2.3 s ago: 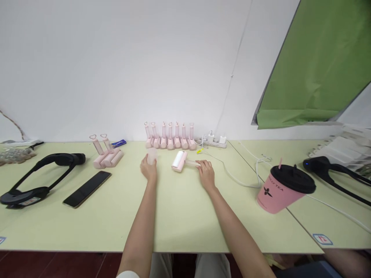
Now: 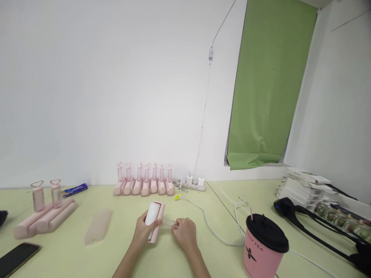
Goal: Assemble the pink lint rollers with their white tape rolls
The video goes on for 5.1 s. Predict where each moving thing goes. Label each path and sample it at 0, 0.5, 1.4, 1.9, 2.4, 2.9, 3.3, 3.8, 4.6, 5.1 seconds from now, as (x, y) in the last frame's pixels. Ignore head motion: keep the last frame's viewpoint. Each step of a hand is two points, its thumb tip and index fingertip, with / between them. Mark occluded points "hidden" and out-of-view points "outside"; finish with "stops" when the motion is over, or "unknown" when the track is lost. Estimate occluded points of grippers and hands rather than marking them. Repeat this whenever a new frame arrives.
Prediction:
white tape roll: (152, 214) (150, 213) (134, 213) (128, 215) (128, 215) (128, 215) (135, 214) (163, 215) (169, 226) (168, 228)
pink roller frame: (158, 222) (155, 220) (134, 219) (129, 221) (129, 221) (129, 221) (136, 219) (163, 224) (167, 237) (167, 241)
clear pink handle tube: (169, 223) (169, 221) (165, 214) (167, 229) (152, 211) (174, 222) (174, 225) (181, 219) stops
pink heart handle cap: hidden hidden (175, 218) (180, 216) (185, 214) (186, 218) (189, 220) (193, 222) stops
left hand: (161, 217)/(158, 216) (153, 212)/(152, 212) (138, 214)/(132, 202) (164, 230)/(164, 228) (156, 213)/(155, 223) (168, 226)/(165, 212) (134, 221)/(132, 211) (160, 222)/(158, 211) (164, 220)/(165, 217) (165, 228)/(162, 228)
right hand: (179, 223)/(177, 227) (183, 220)/(181, 224) (176, 218)/(172, 214) (170, 225)/(172, 228) (180, 212)/(179, 223) (185, 213)/(187, 215) (181, 214)/(179, 213) (171, 212)/(170, 204) (176, 215)/(174, 222) (177, 217)/(176, 223)

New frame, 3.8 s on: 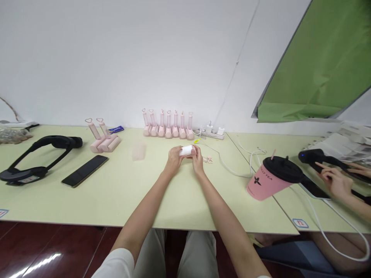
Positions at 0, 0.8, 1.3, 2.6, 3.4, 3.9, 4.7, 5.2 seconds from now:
white tape roll: (186, 151) (191, 158) (190, 159) (184, 166) (183, 169) (181, 164) (198, 134) (178, 163)
pink roller frame: (187, 156) (189, 164) (189, 166) (183, 172) (180, 175) (179, 168) (171, 153) (150, 146)
left hand: (184, 155)/(182, 148) (187, 154)/(188, 153) (188, 159)/(185, 159) (183, 171)/(176, 172) (185, 174)/(180, 173) (184, 168)/(178, 169) (177, 169)/(178, 169) (173, 164)/(169, 153)
right hand: (193, 150)/(192, 145) (196, 153)/(194, 157) (197, 154)/(196, 158) (190, 156)/(185, 162) (182, 154)/(183, 164) (182, 152)/(182, 159) (192, 123)/(192, 132) (181, 154)/(179, 155)

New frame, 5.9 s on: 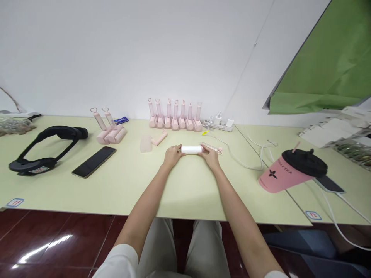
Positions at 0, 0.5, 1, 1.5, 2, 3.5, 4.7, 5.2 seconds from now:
white tape roll: (191, 149) (191, 149) (191, 149) (202, 145) (206, 148) (212, 149) (214, 146) (212, 141)
round pink end cap: (180, 149) (178, 149) (175, 150) (172, 150) (172, 150) (175, 146) (212, 147) (196, 146)
round pink end cap: (202, 149) (207, 153) (207, 153) (215, 143) (212, 144) hidden hidden hidden
left hand: (185, 154)/(182, 145) (174, 143)/(169, 138) (184, 148)/(180, 139) (205, 150)/(203, 139) (208, 152)/(204, 140) (178, 151)/(181, 148) (210, 151)/(213, 140) (205, 151)/(204, 137)
right hand: (198, 152)/(200, 144) (209, 148)/(208, 146) (205, 155)/(206, 149) (212, 143)/(215, 138) (212, 144)/(212, 141) (216, 144)/(212, 145) (213, 144)/(209, 144) (210, 145)/(206, 143)

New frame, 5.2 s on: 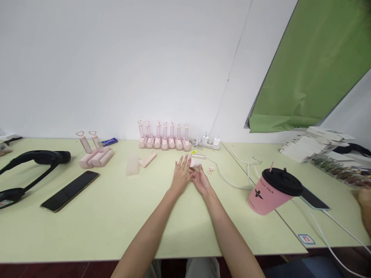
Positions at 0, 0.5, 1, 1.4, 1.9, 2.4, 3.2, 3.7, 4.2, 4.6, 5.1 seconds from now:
white tape roll: (195, 163) (180, 168) stops
clear pink handle tube: (199, 156) (199, 156) (199, 156) (195, 155) (192, 162) (191, 170) (191, 175) (193, 179) (194, 180) (196, 184) (194, 170)
pink heart handle cap: (211, 170) (211, 170) (206, 168) (205, 168) (204, 168) (203, 168) (198, 173) (199, 178) (199, 179) (200, 182) (202, 172)
round pink end cap: (182, 167) (171, 167) (171, 167) (171, 167) (171, 167) (171, 167) (171, 167) (171, 167) (171, 167) (171, 167) hidden
left hand: (192, 172)/(190, 158) (169, 164)/(168, 165) (165, 163)/(165, 162) (166, 161)/(167, 162) (180, 165)/(184, 158) (185, 174)/(186, 170) (187, 179)/(186, 179) (190, 183)/(188, 183) (191, 185)/(189, 185) (191, 186)/(190, 187) (190, 173)/(187, 164)
right hand: (197, 165)/(194, 163) (194, 169)/(193, 164) (205, 172)/(202, 167) (200, 159)/(200, 154) (199, 165)/(197, 161) (206, 165)/(200, 163) (199, 169)/(196, 170) (199, 170)/(202, 181) (198, 172)/(203, 183) (197, 173)/(200, 185) (200, 169)/(200, 170)

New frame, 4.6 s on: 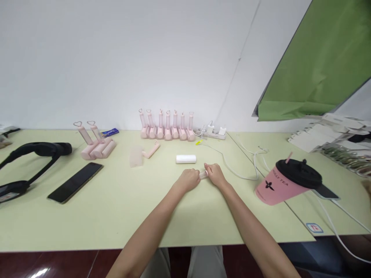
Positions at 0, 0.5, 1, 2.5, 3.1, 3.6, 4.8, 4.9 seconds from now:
white tape roll: (186, 159) (189, 159) (190, 160) (202, 159) (199, 161) (197, 162) (195, 164) (193, 164)
pink roller frame: (151, 151) (151, 151) (151, 151) (186, 162) (188, 164) (189, 166) (196, 166) (196, 167)
clear pink handle tube: (203, 175) (202, 161) (215, 154) stops
pink heart handle cap: (206, 173) (209, 163) (209, 159) stops
left hand: (198, 177)/(196, 177) (196, 164)/(194, 154) (178, 157)/(180, 156) (180, 165)/(183, 164) (190, 168)/(188, 158) (190, 169)/(188, 157) (196, 174)/(196, 153) (195, 173)/(193, 153)
right hand: (204, 163)/(207, 175) (207, 160)/(207, 160) (192, 161)/(197, 153) (193, 164)/(201, 151) (194, 164)/(200, 154) (195, 162)/(201, 154) (190, 168)/(192, 153) (190, 169)/(192, 154)

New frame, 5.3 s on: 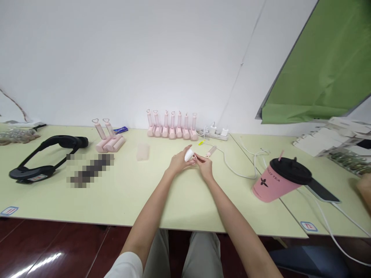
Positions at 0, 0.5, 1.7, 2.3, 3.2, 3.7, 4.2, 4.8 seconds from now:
white tape roll: (189, 155) (191, 161) (191, 167) (190, 166) (190, 167) (195, 169) (191, 164) (192, 161)
pink roller frame: (193, 161) (193, 171) (199, 173) (199, 173) (199, 173) (204, 172) (191, 169) (191, 166)
left hand: (195, 164)/(191, 148) (194, 160)/(193, 153) (180, 153)/(177, 150) (89, 173)/(86, 163) (142, 172)/(141, 157) (193, 172)/(196, 156) (191, 168)/(188, 160) (186, 166)/(185, 156)
right hand: (194, 159)/(194, 153) (199, 155)/(196, 154) (189, 167)/(189, 154) (189, 166)/(189, 154) (189, 166)/(189, 153) (196, 167)/(197, 150) (196, 159)/(195, 152) (192, 167)/(193, 157)

